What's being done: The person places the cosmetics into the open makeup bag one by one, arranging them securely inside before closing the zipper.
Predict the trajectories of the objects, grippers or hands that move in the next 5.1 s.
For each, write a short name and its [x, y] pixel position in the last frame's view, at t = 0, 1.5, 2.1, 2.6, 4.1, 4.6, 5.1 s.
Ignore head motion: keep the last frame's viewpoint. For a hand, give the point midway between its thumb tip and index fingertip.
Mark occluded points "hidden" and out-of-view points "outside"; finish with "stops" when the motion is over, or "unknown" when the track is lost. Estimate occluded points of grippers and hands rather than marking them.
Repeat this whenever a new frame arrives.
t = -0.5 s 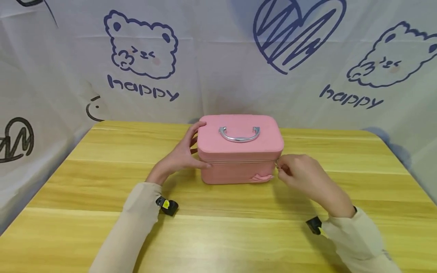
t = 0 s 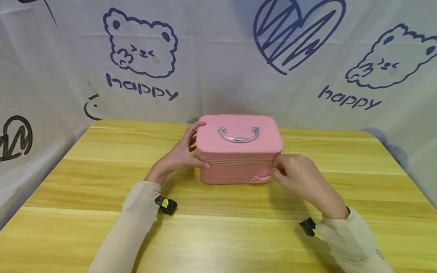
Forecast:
pink makeup case with silver handle: [239, 149] [238, 149] [240, 151] [240, 152] [232, 148] stops
left hand: [207, 143] [204, 142] [219, 149] [220, 151] [213, 147] [213, 151] [205, 139]
right hand: [271, 170] [243, 175] [263, 172] [259, 179] [234, 180] [259, 168] [263, 169]

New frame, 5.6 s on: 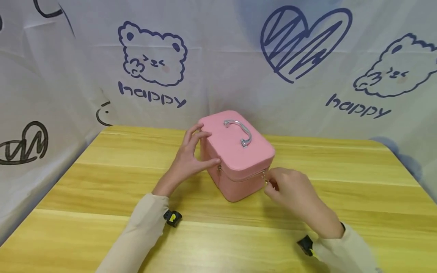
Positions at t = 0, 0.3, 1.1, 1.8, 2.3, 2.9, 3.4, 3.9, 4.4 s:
pink makeup case with silver handle: [237, 155] [237, 155] [236, 155] [236, 154] [237, 151] [238, 153] [238, 176] [237, 173] [244, 148]
left hand: [214, 147] [214, 148] [214, 145] [215, 147] [215, 146] [207, 138] [231, 135] [198, 151] [209, 138]
right hand: [266, 182] [250, 189] [249, 190] [266, 185] [240, 179] [275, 139] [270, 145] [263, 161] [268, 138]

